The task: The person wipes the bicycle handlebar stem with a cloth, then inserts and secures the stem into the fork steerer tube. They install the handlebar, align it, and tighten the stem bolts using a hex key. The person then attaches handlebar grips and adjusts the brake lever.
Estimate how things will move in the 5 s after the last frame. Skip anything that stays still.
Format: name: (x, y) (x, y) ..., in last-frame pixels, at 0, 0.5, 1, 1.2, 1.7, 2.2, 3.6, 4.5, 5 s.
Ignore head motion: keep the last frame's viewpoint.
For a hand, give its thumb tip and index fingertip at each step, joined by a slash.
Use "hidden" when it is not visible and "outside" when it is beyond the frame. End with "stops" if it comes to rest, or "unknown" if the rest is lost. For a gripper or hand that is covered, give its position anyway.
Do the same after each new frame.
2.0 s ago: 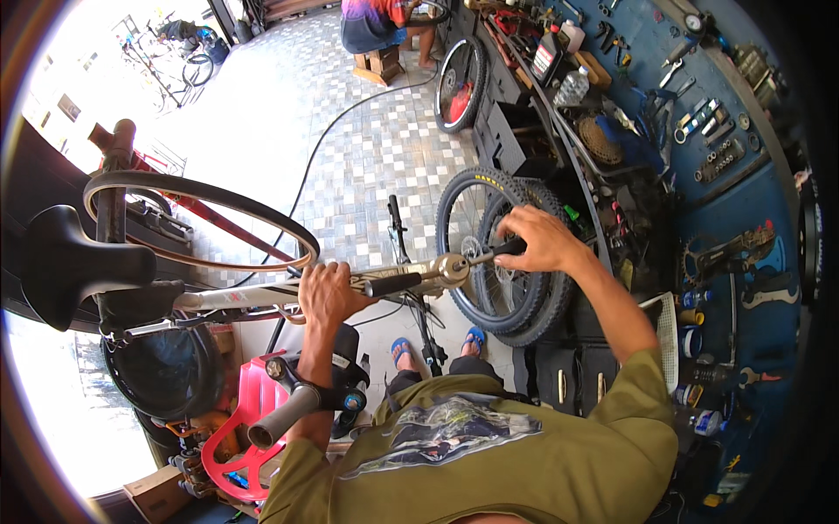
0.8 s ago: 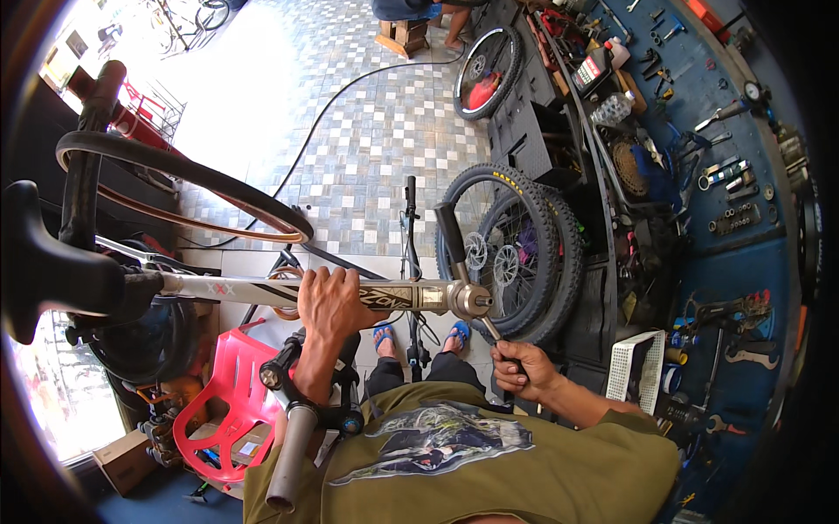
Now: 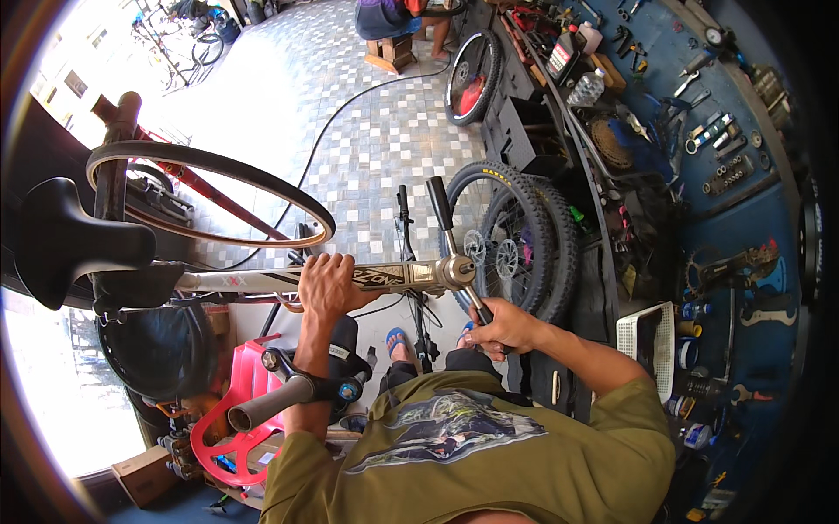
headset press with two black handles: (458, 270) (456, 262) (460, 258) (495, 246) (458, 258) (454, 258) (447, 263) (439, 259) (452, 255)
left hand: (382, 289)/(347, 273) (380, 285)/(345, 274) (376, 287)/(343, 269) (377, 284)/(344, 267) (378, 287)/(348, 262) (431, 301)/(415, 226) (462, 271)/(442, 245) (460, 263)/(432, 240) (468, 258)/(447, 236)
right hand: (466, 337)/(475, 322) (499, 321)/(498, 302) (391, 205)/(372, 201) (388, 263)/(380, 227) (512, 280)/(526, 260) (425, 292)/(437, 255) (403, 280)/(426, 258) (409, 291)/(432, 267) (401, 296)/(420, 268)

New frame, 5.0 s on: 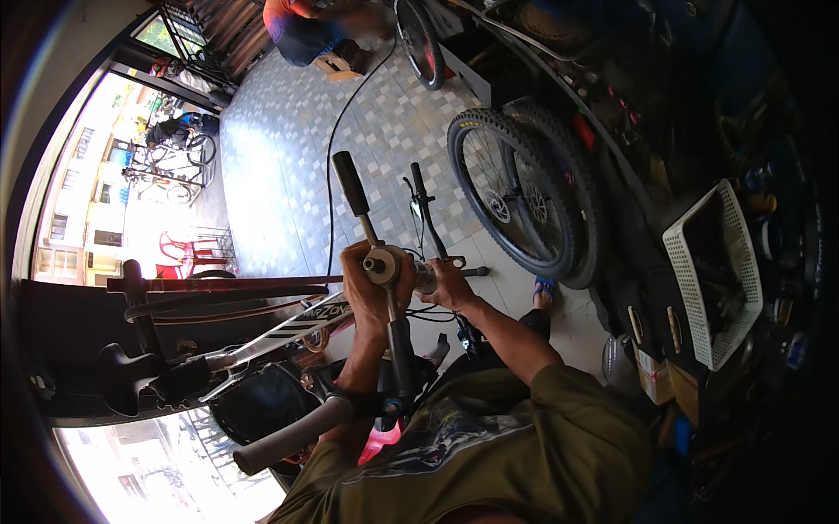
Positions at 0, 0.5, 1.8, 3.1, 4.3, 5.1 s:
headset press with two black handles: (380, 266) (349, 259) (259, 283) (196, 325) (311, 297) (705, 197)
round metal press end piece: (425, 278) (430, 282) (494, 275) (497, 276) hidden hidden
left hand: (407, 258)/(371, 248) (378, 245)/(343, 238) (292, 259)/(253, 242) (137, 354)/(140, 321) (269, 253)/(288, 240) (334, 256)/(328, 257)
right hand: (419, 296)/(427, 261) (423, 299)/(431, 265) (479, 288)/(500, 260) (484, 291)/(504, 262) (439, 327)/(457, 301) (707, 246)/(715, 256)

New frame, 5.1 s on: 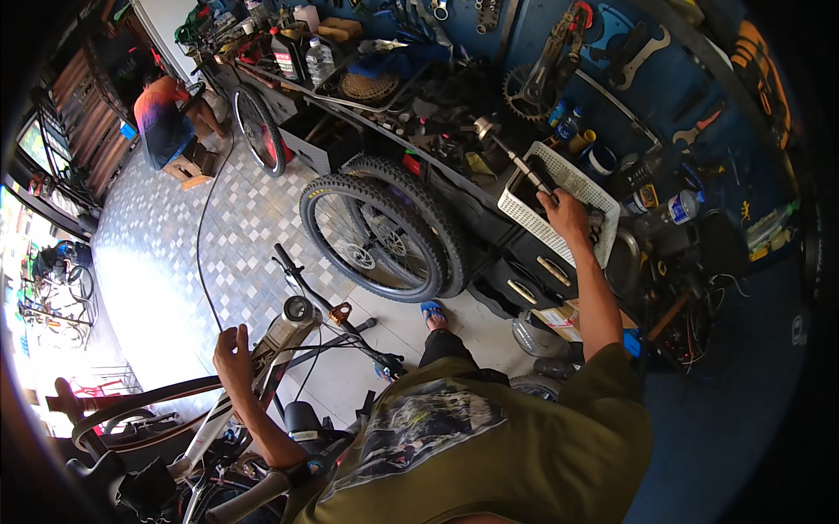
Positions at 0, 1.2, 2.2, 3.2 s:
headset press with two black handles: (513, 156) (495, 167) stops
left hand: (240, 326)/(235, 332) (286, 317)/(274, 315) (297, 309)/(286, 316) (297, 307)/(289, 316)
right hand: (539, 193)/(553, 198) (318, 297)/(310, 286) (311, 295)/(310, 290) (306, 295)/(313, 291)

